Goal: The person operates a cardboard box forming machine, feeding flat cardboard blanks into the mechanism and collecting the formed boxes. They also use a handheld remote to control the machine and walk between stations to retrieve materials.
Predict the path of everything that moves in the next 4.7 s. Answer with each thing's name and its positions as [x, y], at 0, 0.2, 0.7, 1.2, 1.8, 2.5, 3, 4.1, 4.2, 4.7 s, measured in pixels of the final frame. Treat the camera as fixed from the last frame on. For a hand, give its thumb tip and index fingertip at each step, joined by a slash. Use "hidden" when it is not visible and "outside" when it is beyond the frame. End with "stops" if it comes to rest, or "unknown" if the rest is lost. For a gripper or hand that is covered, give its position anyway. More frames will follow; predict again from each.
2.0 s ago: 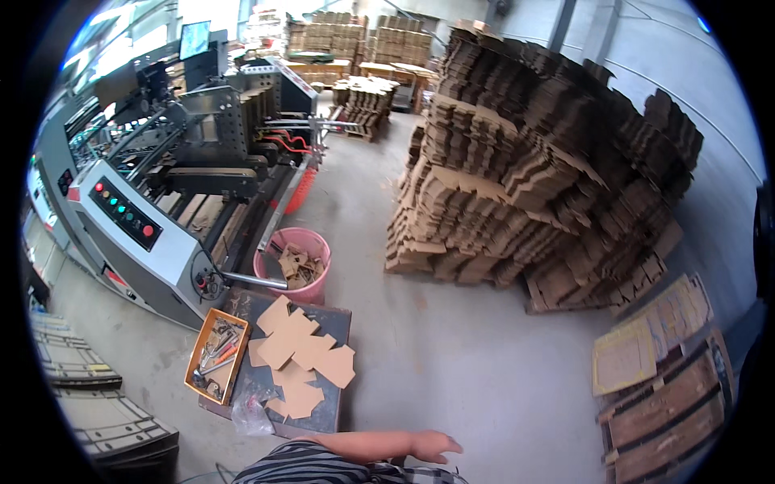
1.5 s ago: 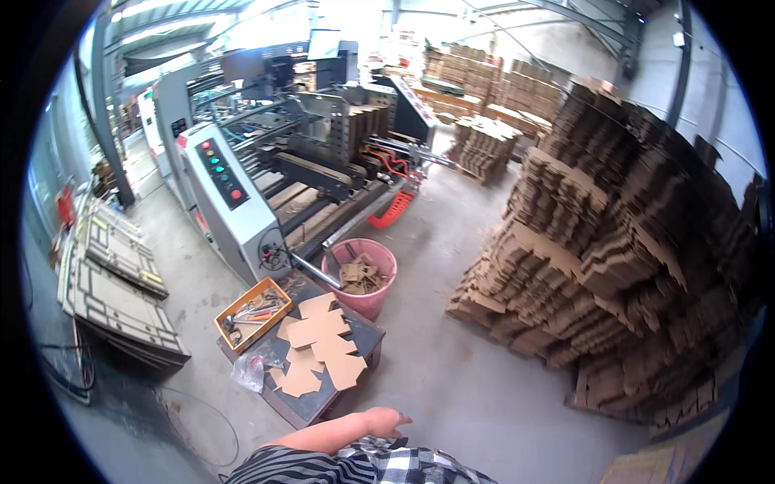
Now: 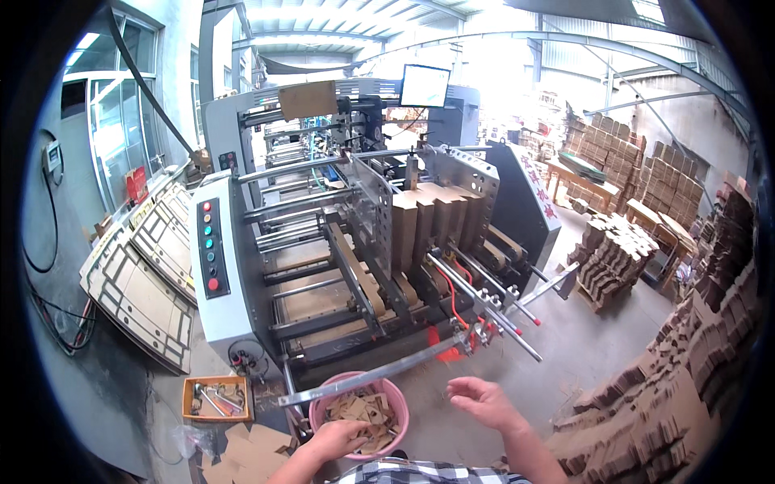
left hand: [366, 442]/[368, 425] [374, 380]/[378, 366] [372, 338]/[367, 326] [376, 337]/[367, 327] [383, 322]/[377, 312] [377, 333]/[371, 321] [384, 339]/[378, 328] [382, 356]/[373, 344] [383, 356]/[374, 344] [387, 343]/[385, 337]
right hand: [454, 402]/[451, 387] [470, 330]/[467, 318] [457, 230]/[457, 231] [437, 219]/[440, 221] [414, 193]/[412, 191] [392, 204]/[395, 198] [387, 211]/[385, 208] [405, 202]/[410, 200] [408, 203]/[414, 201] [423, 186]/[420, 176]

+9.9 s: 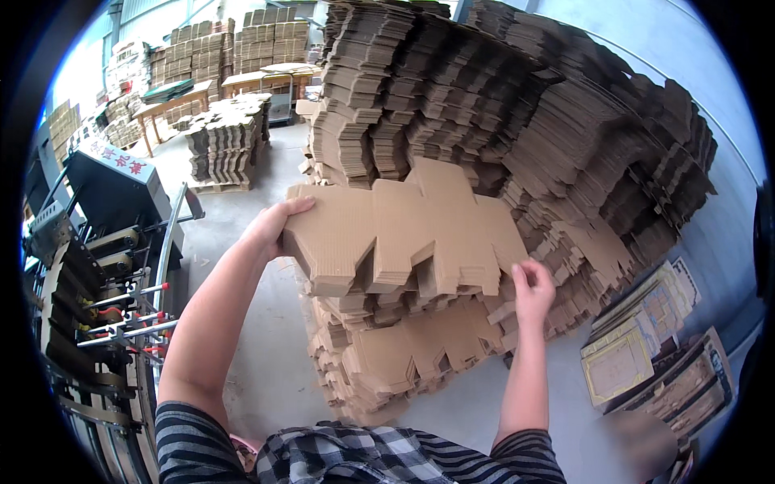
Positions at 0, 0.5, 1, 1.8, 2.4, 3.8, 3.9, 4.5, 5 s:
stack of flat cardboard blanks: [406, 236] [404, 238] [267, 226] hidden hidden hidden hidden hidden hidden
left hand: [313, 201]/[309, 211] [308, 210]/[306, 217] [177, 324]/[149, 261] unknown
right hand: [516, 268]/[523, 269] [474, 302]/[430, 297] [425, 241]/[415, 221] [76, 238]/[73, 241] [48, 270]/[52, 277] [67, 302]/[69, 297] [64, 294]/[66, 290] [66, 275]/[69, 271] [70, 288]/[74, 285]

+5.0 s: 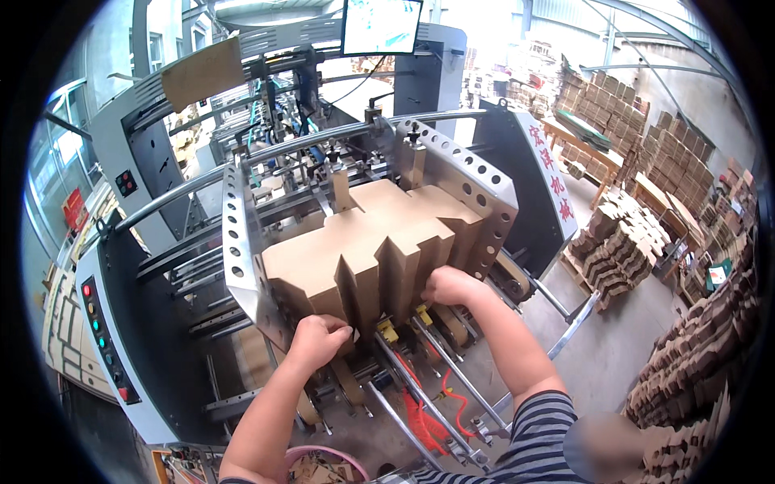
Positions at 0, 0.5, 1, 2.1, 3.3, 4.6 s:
left hand: [347, 330]/[343, 326] [352, 324]/[349, 322] [373, 368]/[368, 357] outside unknown
right hand: [425, 295]/[432, 292] [441, 272]/[450, 266] [411, 292]/[416, 289] unknown

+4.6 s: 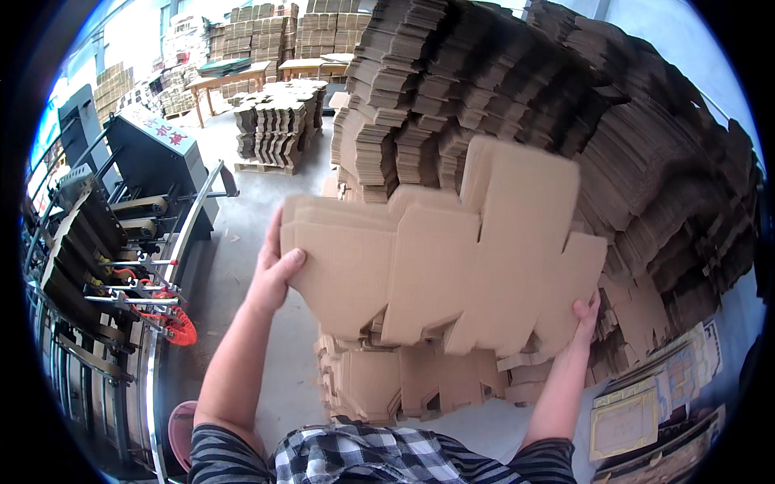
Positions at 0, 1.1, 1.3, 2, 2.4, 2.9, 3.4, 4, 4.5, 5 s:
stack of flat cardboard blanks: [442, 260] [442, 253] [437, 256] [444, 257] [442, 151] [120, 242] [65, 294] [47, 212] [52, 229] [54, 233]
left hand: [301, 253]/[288, 206] [330, 287]/[309, 216] [332, 285]/[309, 217] [426, 277]/[410, 209] [320, 248]/[279, 155] [118, 328]/[101, 275] [64, 327]/[67, 307] [57, 342]/[59, 344] [79, 365]/[82, 366] [83, 349]/[86, 349]
right hand: [577, 301]/[580, 273] [537, 292]/[544, 262] [530, 288]/[535, 266] [531, 287]/[536, 262] [610, 204]/[611, 168] [235, 255]/[247, 215] [114, 292]/[120, 259] [64, 186]/[67, 190] [61, 211]/[69, 215] [62, 213]/[74, 222]

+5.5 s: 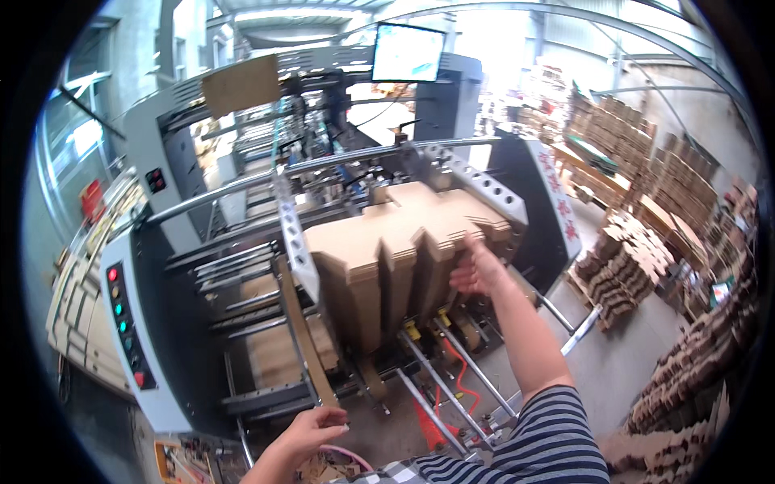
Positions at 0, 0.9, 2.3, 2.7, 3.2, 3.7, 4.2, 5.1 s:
left hand: [345, 430]/[344, 416] [389, 294]/[384, 295] [394, 410]/[401, 398] [322, 471]/[328, 457] outside outside outside unknown
right hand: [467, 236]/[461, 264] [446, 274]/[447, 274] [465, 252]/[466, 252] [440, 270]/[441, 270] [411, 298]/[413, 292] [405, 287]/[408, 280] [389, 370]/[388, 358] outside

